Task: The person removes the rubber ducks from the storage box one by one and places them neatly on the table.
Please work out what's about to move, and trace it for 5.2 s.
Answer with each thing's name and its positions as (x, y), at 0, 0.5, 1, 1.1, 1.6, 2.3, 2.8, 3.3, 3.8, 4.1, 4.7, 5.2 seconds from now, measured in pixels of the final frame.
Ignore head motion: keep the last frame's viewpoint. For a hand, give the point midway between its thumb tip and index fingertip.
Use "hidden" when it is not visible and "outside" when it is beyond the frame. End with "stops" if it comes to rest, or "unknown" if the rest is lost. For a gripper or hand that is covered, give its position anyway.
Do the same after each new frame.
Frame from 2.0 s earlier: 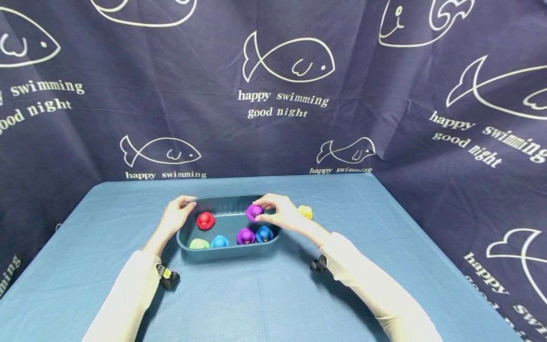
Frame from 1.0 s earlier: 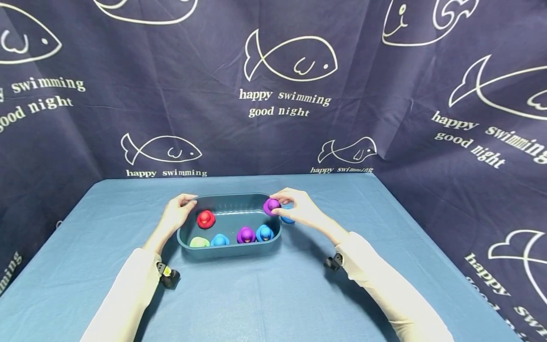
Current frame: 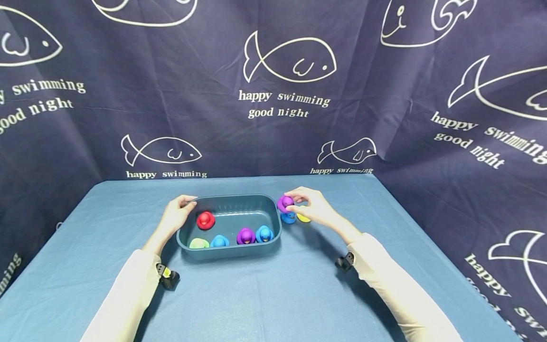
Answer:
purple rubber duck: (285, 204) (295, 205) (304, 204) (306, 203) (314, 202) (322, 206) (322, 211) stops
right hand: (291, 203) (301, 204) (310, 203) (312, 203) (319, 202) (328, 205) (329, 209) (329, 211) (328, 211) (328, 211) (329, 204) (321, 202)

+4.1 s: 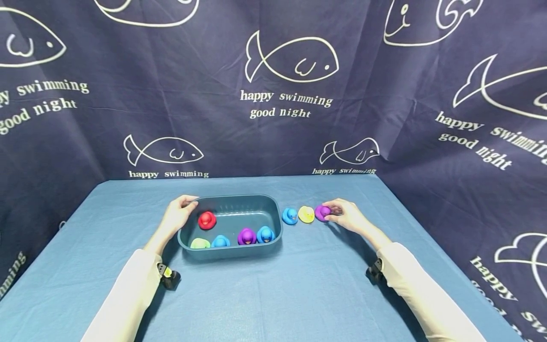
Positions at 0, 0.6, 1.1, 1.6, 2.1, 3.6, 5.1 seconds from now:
right hand: (330, 212) (331, 205) (322, 202) (312, 202) (297, 200) (256, 206) (212, 212)

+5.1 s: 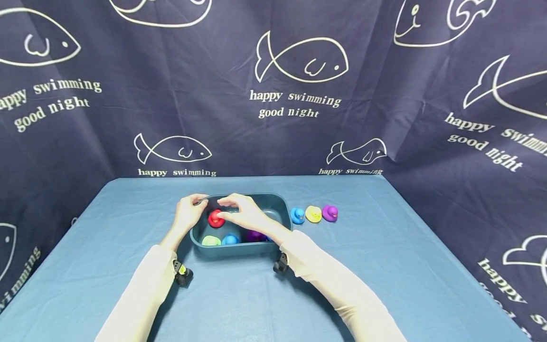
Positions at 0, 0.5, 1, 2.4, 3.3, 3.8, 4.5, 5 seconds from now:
red rubber duck: (216, 219) (216, 219) (217, 218) (224, 225) (224, 220) (228, 218) (241, 216) (251, 214)
right hand: (222, 210) (220, 211) (218, 218) (222, 225) (224, 218) (230, 216) (244, 215) (254, 213)

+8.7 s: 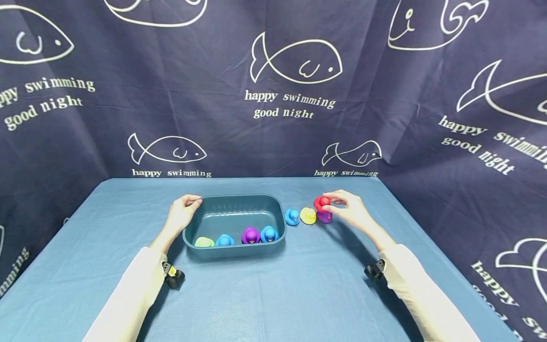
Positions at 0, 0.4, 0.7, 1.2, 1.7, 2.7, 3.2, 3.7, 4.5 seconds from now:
red rubber duck: (322, 204) (329, 204) (335, 204) (340, 207) (341, 214) stops
right hand: (329, 203) (337, 202) (342, 202) (349, 206) (350, 211) (348, 208) (335, 206) (323, 207) (307, 210)

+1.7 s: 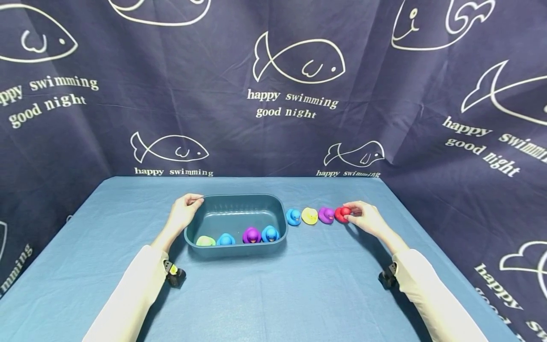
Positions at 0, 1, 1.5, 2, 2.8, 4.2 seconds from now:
right hand: (352, 212) (350, 209) (337, 207) (325, 208) (309, 210) (275, 218)

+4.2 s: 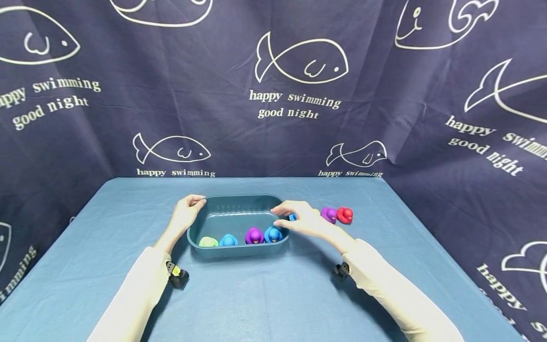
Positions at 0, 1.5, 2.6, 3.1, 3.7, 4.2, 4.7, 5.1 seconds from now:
blue rubber duck: (273, 235) (273, 235) (269, 227) (272, 224) (278, 222) (286, 219) (294, 221) (301, 222)
right hand: (278, 219) (277, 237) (274, 226) (276, 223) (283, 221) (294, 221) (302, 222) (309, 223)

